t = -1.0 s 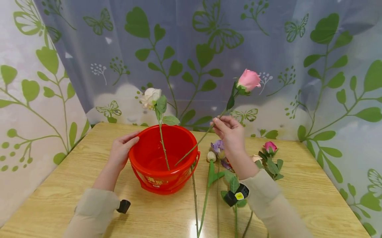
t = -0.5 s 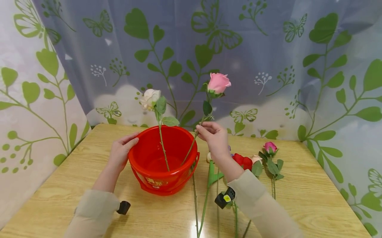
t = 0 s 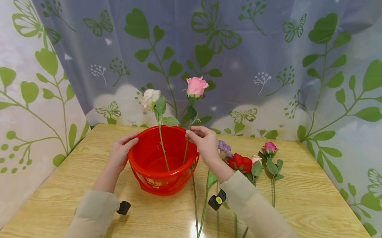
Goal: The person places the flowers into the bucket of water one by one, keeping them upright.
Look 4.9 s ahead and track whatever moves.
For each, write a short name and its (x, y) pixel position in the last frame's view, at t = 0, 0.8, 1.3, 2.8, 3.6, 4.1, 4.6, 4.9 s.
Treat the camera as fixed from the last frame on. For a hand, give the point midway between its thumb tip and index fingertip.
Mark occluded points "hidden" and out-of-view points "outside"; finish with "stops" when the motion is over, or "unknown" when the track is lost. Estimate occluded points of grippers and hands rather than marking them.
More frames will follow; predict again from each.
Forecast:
light pink rose: (192, 114) (182, 119) (178, 121) (173, 120) stops
right hand: (188, 130) (180, 135) (177, 139) (176, 141) (190, 145) (201, 151) (211, 158) (219, 160)

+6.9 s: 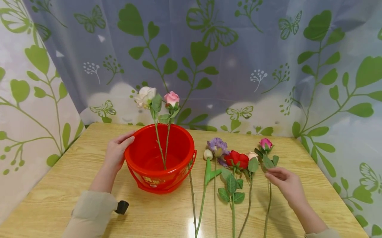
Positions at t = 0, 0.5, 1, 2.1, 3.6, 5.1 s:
hot pink rose: (268, 165) (268, 165) (268, 165) (268, 166) (272, 165) (276, 146)
right hand: (262, 168) (268, 168) (268, 171) (266, 179) (266, 179) (269, 165)

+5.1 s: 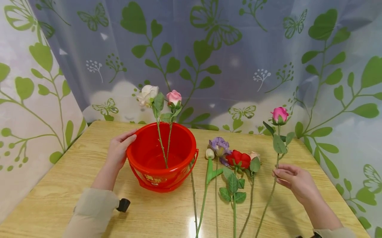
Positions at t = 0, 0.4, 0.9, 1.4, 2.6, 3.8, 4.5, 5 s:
hot pink rose: (279, 147) (276, 142) (271, 136) (265, 128) (268, 106) (280, 85) (244, 91) (227, 96)
right hand: (271, 166) (267, 163) (261, 156) (254, 149) (253, 128) (252, 102) (223, 111) (211, 118)

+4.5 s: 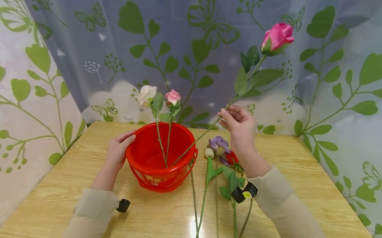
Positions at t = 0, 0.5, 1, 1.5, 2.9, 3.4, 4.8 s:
hot pink rose: (243, 90) (225, 95) (211, 101) (202, 104) (198, 105) (201, 109) (203, 112)
right hand: (222, 110) (210, 117) (200, 122) (193, 126) (190, 126) (191, 127) (203, 140)

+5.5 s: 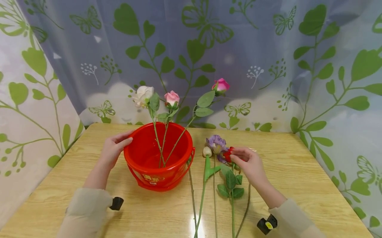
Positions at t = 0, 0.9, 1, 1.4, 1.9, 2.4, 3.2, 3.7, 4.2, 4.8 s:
peach rose: (252, 152) (252, 152) (252, 152) (252, 152) (252, 152) (247, 165) (247, 166) (248, 166) (251, 161) (254, 154)
right hand: (229, 152) (249, 167) (250, 169) (249, 175) (249, 178) (248, 179) (247, 179) (249, 179) (252, 176) (255, 168)

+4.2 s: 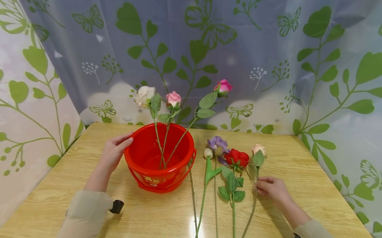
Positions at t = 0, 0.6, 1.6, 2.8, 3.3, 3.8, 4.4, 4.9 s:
peach rose: (258, 167) (263, 159) (262, 149) (265, 117) (259, 100) (233, 94) (194, 111) (184, 120)
right hand: (253, 178) (257, 170) (255, 160) (254, 131) (245, 114) (222, 109) (191, 126) (182, 136)

